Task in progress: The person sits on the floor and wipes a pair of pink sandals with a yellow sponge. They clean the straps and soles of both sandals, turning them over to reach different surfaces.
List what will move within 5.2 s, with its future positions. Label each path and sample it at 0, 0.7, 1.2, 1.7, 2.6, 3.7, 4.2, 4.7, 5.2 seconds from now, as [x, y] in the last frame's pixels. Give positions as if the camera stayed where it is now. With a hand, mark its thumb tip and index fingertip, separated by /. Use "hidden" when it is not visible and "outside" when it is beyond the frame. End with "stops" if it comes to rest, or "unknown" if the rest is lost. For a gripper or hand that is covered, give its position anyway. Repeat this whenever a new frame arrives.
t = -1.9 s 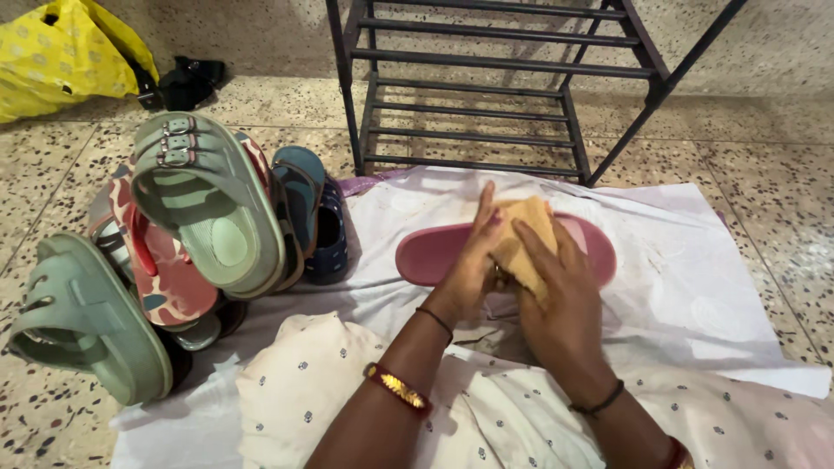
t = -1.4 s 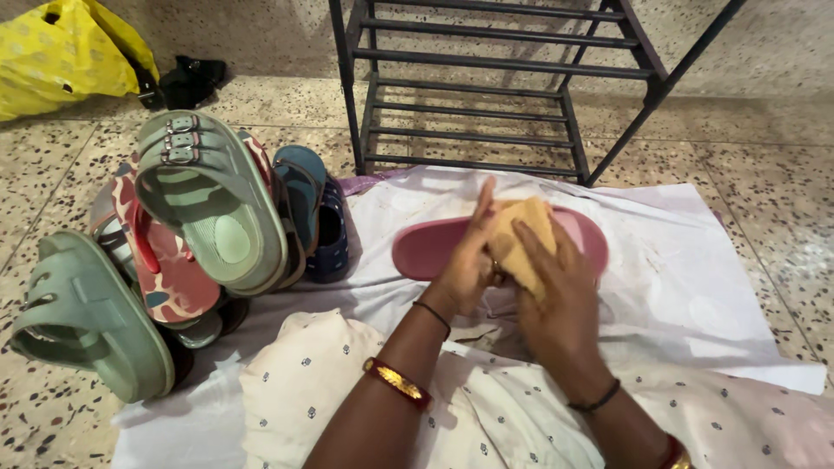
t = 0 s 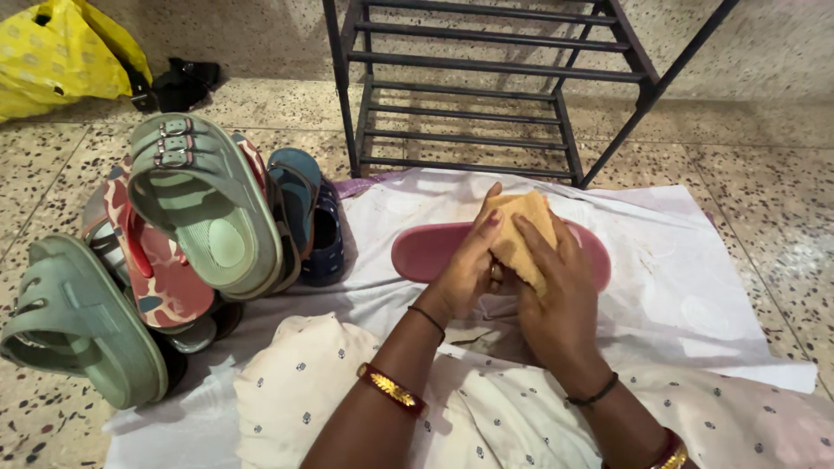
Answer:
pink two-strap sandal: [500, 251] [470, 235] [470, 234] [472, 240] [471, 237] [497, 232] stops
yellow sponge cloth: [524, 237] [504, 267] [505, 266] [503, 273] [507, 279] [545, 243] stops
left hand: [491, 216]/[498, 185] [457, 196]/[462, 176] [447, 198]/[457, 176] [462, 204]/[471, 177] [459, 204]/[462, 180] [530, 280]/[521, 190] [523, 275]/[517, 191] [520, 277]/[518, 195] [522, 274]/[508, 189]
right hand: [531, 287]/[519, 221] [514, 314]/[500, 250] [514, 314]/[501, 250] [513, 320]/[502, 256] [523, 327]/[504, 266] [537, 279]/[544, 224] stops

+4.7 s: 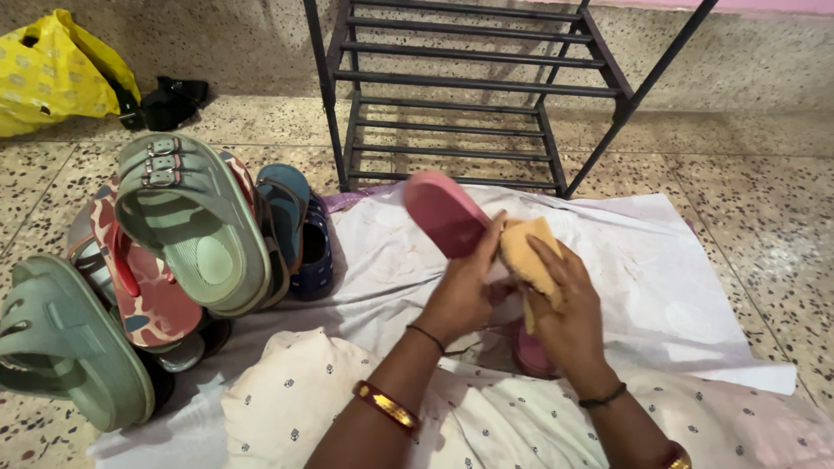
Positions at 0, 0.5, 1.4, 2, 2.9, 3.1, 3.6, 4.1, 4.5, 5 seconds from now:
pink two-strap sandal: [482, 245] [479, 243] [466, 246] [452, 251] [439, 249] [438, 246] [444, 245] [448, 247] stops
yellow sponge cloth: [532, 258] [531, 257] [535, 261] [514, 251] [472, 251] [468, 253] [474, 257] [476, 261] [487, 244] [502, 246]
left hand: [506, 287]/[502, 206] [509, 284]/[492, 201] [491, 279]/[471, 200] [486, 261]/[442, 195] [397, 204]/[437, 185] [380, 205]/[396, 182] [368, 208]/[405, 186] [368, 211]/[407, 193] [403, 203]/[435, 175] [436, 215]/[447, 187]
right hand: [525, 290]/[531, 240] [524, 288]/[531, 240] [528, 290]/[533, 240] [512, 287]/[511, 236] [471, 287]/[469, 237] [473, 295]/[466, 241] [475, 299]/[474, 243] [468, 296]/[480, 248] [483, 281]/[488, 229] [501, 283]/[502, 231]

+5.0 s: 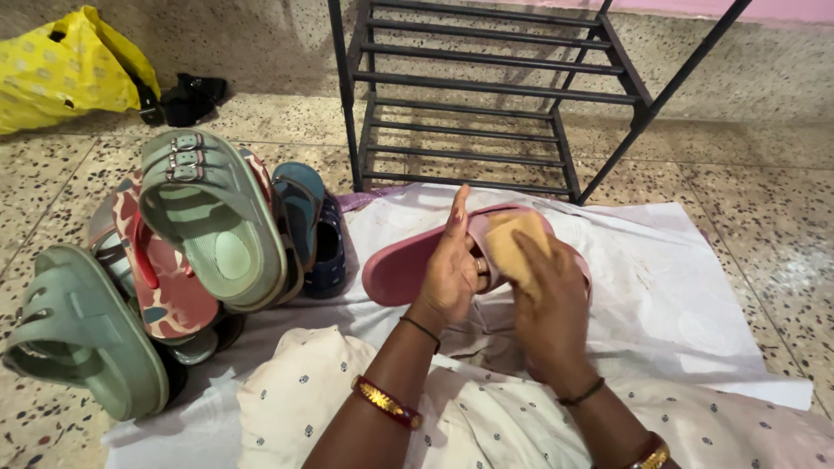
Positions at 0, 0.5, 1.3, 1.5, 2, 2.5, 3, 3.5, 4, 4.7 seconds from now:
pink two-strap sandal: [460, 253] [469, 261] [468, 261] [464, 257] [457, 249] [446, 239] [439, 235] [437, 232] [439, 236] [470, 245]
yellow sponge cloth: [517, 249] [539, 256] [512, 250] [527, 245] [507, 251] [491, 248] [482, 245] [482, 251] [481, 251] [491, 226]
left hand: [453, 215]/[463, 188] [464, 223]/[477, 198] [457, 217]/[473, 199] [449, 213]/[467, 194] [437, 207]/[459, 188] [423, 201]/[445, 175] [416, 197]/[437, 174] [392, 192]/[426, 171] [384, 197]/[416, 176] [437, 206]/[469, 188]
right hand: [515, 285]/[518, 233] [537, 290]/[539, 238] [520, 291]/[515, 236] [529, 281]/[524, 224] [515, 290]/[504, 237] [493, 286]/[489, 233] [491, 283]/[481, 230] [487, 288]/[480, 236] [489, 291]/[480, 234] [497, 266]/[492, 210]

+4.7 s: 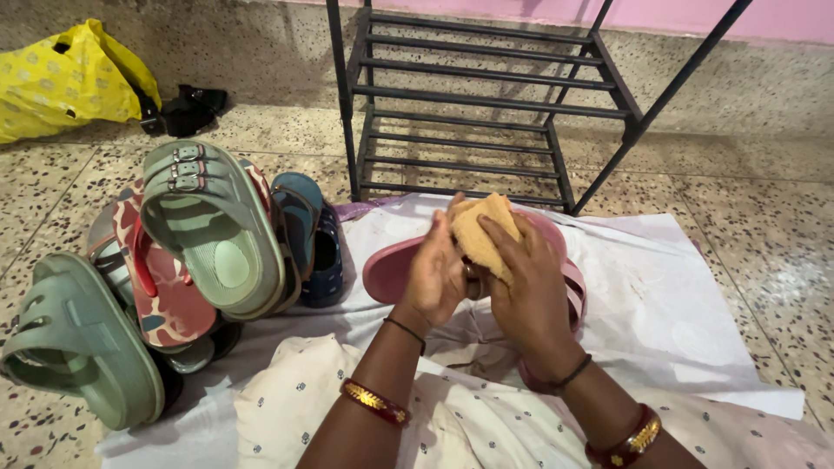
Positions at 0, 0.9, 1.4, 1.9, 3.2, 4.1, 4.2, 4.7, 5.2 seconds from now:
pink two-strap sandal: [465, 253] [458, 250] [476, 251] [499, 248] [476, 246] [442, 229] [448, 239] [447, 238] [486, 233]
yellow sponge cloth: [486, 234] [531, 318] [524, 303] [525, 300] [544, 206] [530, 243] [542, 232] [545, 235] [536, 229]
left hand: [432, 215]/[464, 197] [401, 207]/[435, 191] [439, 226]/[416, 214] [457, 211]/[475, 213] [480, 193]/[508, 163] [478, 187]/[465, 150] [512, 207]/[484, 153] [511, 212]/[497, 162] [400, 184]/[435, 156]
right hand: [492, 274]/[486, 219] [533, 306]/[510, 272] [532, 289]/[517, 267] [528, 287]/[513, 258] [552, 252]/[540, 194] [550, 291]/[526, 228] [548, 278]/[533, 219] stops

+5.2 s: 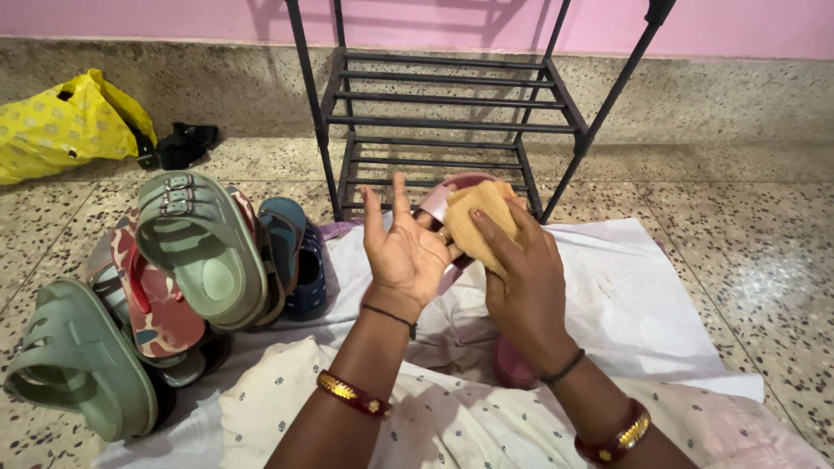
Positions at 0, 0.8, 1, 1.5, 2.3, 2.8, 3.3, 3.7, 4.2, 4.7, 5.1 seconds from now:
pink two-strap sandal: [443, 232] [447, 231] [455, 238] [431, 239] [420, 232] [421, 228] [429, 224] [433, 233] [430, 228] [427, 242] [432, 242]
yellow sponge cloth: [481, 224] [496, 223] [490, 215] [491, 222] [478, 248] [477, 247] [480, 244] [478, 239] [478, 238] [471, 253] [478, 247]
left hand: [361, 191]/[399, 169] [340, 188]/[387, 164] [362, 186]/[405, 165] [436, 188]/[455, 163] [411, 188]/[428, 169] [424, 190]/[439, 169] [441, 194]/[445, 172] [440, 198]/[444, 178] [439, 198]/[441, 175] [432, 205]/[437, 186] [443, 207]/[447, 186]
right hand: [497, 268]/[477, 212] [509, 268]/[489, 212] [505, 262]/[484, 209] [506, 264]/[480, 212] [498, 295]/[469, 241] [498, 297]/[467, 242] [498, 293]/[467, 243] [501, 287]/[472, 236] [502, 291]/[468, 240] [498, 299]/[462, 252] [504, 293]/[473, 242]

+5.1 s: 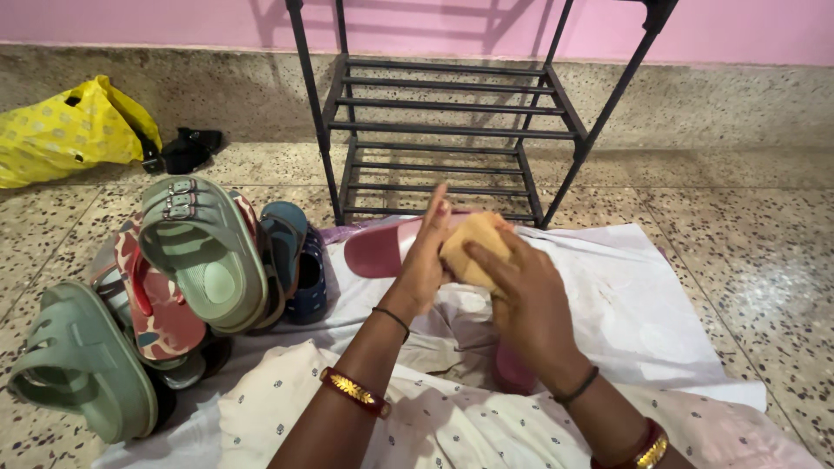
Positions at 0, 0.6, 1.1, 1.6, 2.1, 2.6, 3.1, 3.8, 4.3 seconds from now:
pink two-strap sandal: [430, 244] [420, 239] [423, 238] [437, 240] [443, 248] [444, 248] [474, 259] [470, 247] [438, 242]
yellow sponge cloth: [476, 249] [471, 260] [474, 250] [485, 239] [493, 234] [491, 233] [497, 239] [519, 250] [509, 255]
left hand: [441, 208]/[446, 188] [440, 208]/[445, 180] [447, 209]/[450, 184] [460, 205]/[475, 188] [459, 210]/[471, 194] [447, 209]/[450, 186] [403, 194]/[437, 184] [396, 193]/[425, 179] [450, 196]/[450, 172]
right hand: [501, 294]/[470, 243] [495, 307]/[458, 258] [499, 297]/[462, 251] [506, 285]/[475, 236] [512, 285]/[482, 230] [515, 285]/[483, 231] [512, 292]/[491, 241] [531, 294]/[514, 241] [525, 299]/[499, 248]

